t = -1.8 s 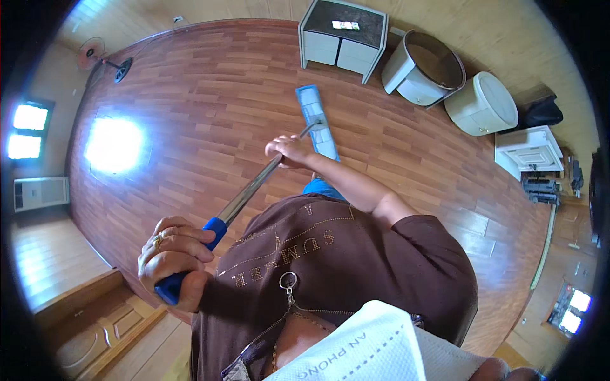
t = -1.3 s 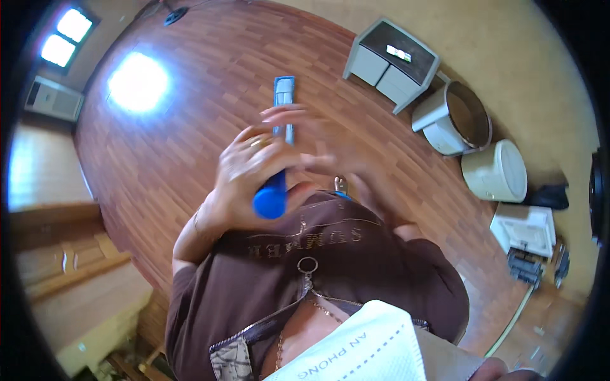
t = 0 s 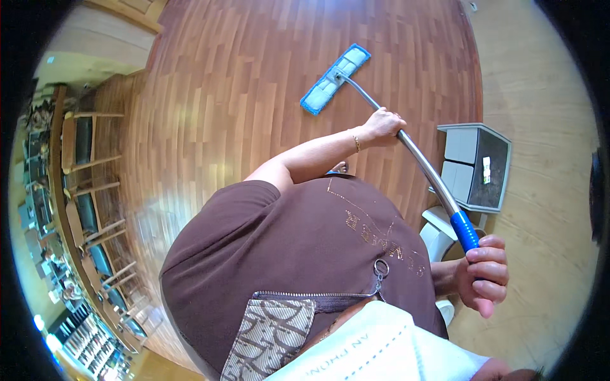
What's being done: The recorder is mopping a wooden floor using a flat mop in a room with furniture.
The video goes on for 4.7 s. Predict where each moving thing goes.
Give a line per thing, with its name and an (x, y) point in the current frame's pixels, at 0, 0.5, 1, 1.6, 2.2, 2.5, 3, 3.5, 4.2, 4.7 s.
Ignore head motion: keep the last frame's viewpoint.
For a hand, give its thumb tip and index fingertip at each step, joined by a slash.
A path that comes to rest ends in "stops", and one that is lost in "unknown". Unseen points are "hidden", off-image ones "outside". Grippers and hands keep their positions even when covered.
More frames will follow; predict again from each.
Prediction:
blue flat mop with metal handle: (407, 141) (367, 108) (313, 120) (279, 160) (334, 145) (374, 149) (418, 175) (405, 169) (355, 142) (282, 165)
left hand: (406, 139)/(395, 134) (370, 103)/(359, 102) (313, 108)/(306, 113) (273, 147)/(268, 156) (335, 136)/(328, 137) (370, 145)/(367, 143) (403, 169)/(403, 167) (401, 169)/(391, 165) (348, 134)/(338, 139) (275, 158)/(268, 165)
right hand: (484, 324)/(478, 282) (458, 272)/(447, 231) (419, 254)/(403, 222) (369, 211)/(362, 210) (427, 280)/(421, 258) (459, 322)/(451, 285) (486, 365)/(519, 322) (498, 343)/(505, 306) (490, 251)/(461, 222) (347, 174)/(340, 179)

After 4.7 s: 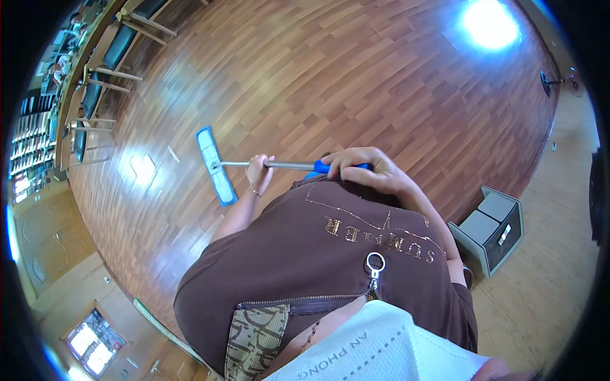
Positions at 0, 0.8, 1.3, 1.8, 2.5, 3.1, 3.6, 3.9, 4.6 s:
blue flat mop with metal handle: (281, 165) (342, 163) (403, 117) (328, 58) (231, 80) (234, 111) (274, 53) (315, 26) (417, 36)
left hand: (275, 158)/(268, 165) (341, 157)/(331, 159) (399, 124)/(393, 122) (333, 67)/(332, 67) (243, 88)/(239, 90) (244, 133)/(240, 136) (287, 80)/(282, 82) (325, 51)/(319, 52) (412, 64)/(414, 64)
right hand: (346, 174)/(340, 179) (430, 229)/(433, 217) (465, 189)/(468, 181) (347, 64)/(349, 60) (247, 69)/(244, 68) (246, 61)/(245, 64) outside outside (464, 37)/(469, 37)

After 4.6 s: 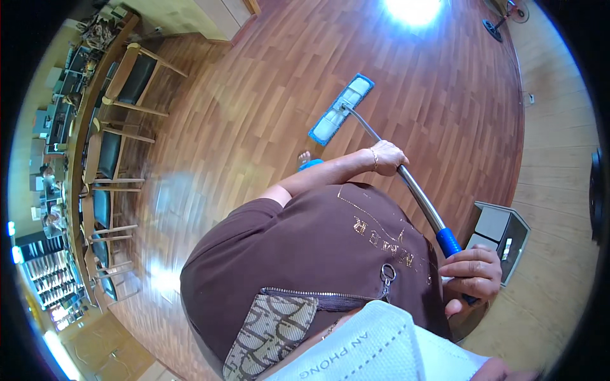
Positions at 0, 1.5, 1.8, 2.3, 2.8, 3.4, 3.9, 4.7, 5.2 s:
blue flat mop with metal handle: (405, 174) (285, 37) (308, 33) (385, 69) (426, 212) (441, 236) (463, 158) (458, 40) (460, 63)
left hand: (392, 170)/(395, 169) (290, 46)/(289, 44) (313, 45)/(310, 43) (385, 96)/(379, 90) (402, 218)/(404, 214) (413, 230)/(415, 226) (434, 167)/(434, 165) (443, 6)/outside (489, 48)/(477, 33)
right hand: (435, 314)/(453, 283) (286, 38)/(289, 36) (300, 37)/(304, 36) (394, 74)/(404, 82) (415, 365)/(443, 340) (428, 361)/(440, 353) (490, 231)/(499, 225) (431, 62)/(438, 61) (429, 81)/(433, 77)

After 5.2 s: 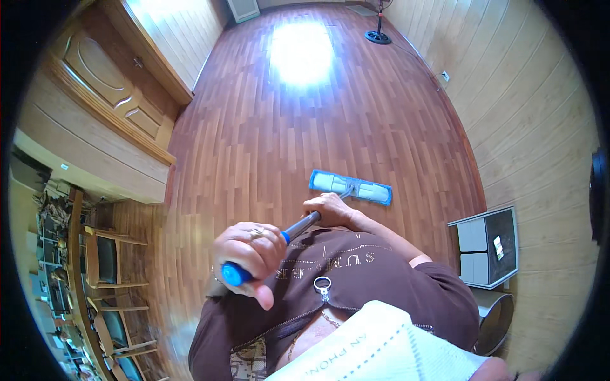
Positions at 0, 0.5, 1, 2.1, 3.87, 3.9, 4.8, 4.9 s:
blue flat mop with metal handle: (309, 220) (358, 164) (361, 171) (393, 254) (465, 156) (466, 154) (439, 114) (435, 116)
left hand: (268, 311)/(258, 278) (357, 218)/(352, 200) (340, 190)/(332, 191) (372, 248)/(366, 241) (468, 148)/(467, 140) (469, 146)/(468, 138) (501, 126)/(493, 119) (503, 130)/(493, 121)
right hand: (308, 220)/(310, 213) (349, 164)/(346, 164) (354, 172)/(352, 170) (388, 252)/(390, 258) (449, 163)/(451, 169) (449, 161)/(451, 167) (404, 134)/(405, 133) (399, 139)/(400, 137)

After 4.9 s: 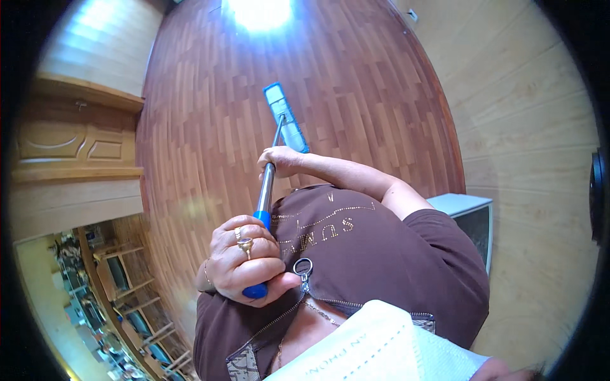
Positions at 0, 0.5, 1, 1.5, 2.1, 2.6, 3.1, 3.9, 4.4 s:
blue flat mop with metal handle: (269, 172) (294, 162) (366, 120) (370, 99) (351, 55) (332, 30) (266, 63) (258, 80) (298, 34)
left hand: (307, 282)/(279, 266) (339, 274)/(310, 258) (365, 205)/(356, 184) (295, 94)/(304, 79) (308, 41)/(295, 32) (336, 26)/(326, 21) (303, 37)/(289, 40) (314, 29)/(280, 37) (328, 22)/(318, 20)
right hand: (265, 176)/(269, 171) (289, 162)/(290, 161) (347, 121)/(354, 123) (366, 114)/(376, 122) (353, 75)/(362, 82) (328, 52)/(335, 50) (269, 97)/(269, 94) (268, 118)/(267, 116) (292, 59)/(295, 55)

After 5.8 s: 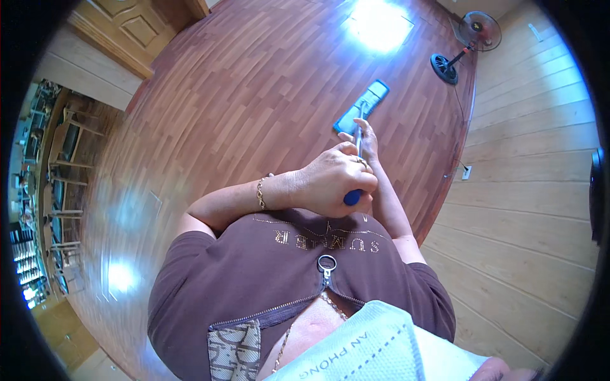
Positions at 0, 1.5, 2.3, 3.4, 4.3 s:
blue flat mop with metal handle: (358, 141) (305, 131) (217, 160) (312, 79) (256, 33)
left hand: (365, 200)/(358, 195) (309, 130)/(307, 127) (228, 162)/(224, 169) (325, 99)/(327, 97) (260, 55)/(260, 52)
right hand: (355, 124)/(358, 120) (357, 189)/(364, 178) (264, 139)/(259, 135) (300, 115)/(310, 101) (283, 4)/(285, 6)

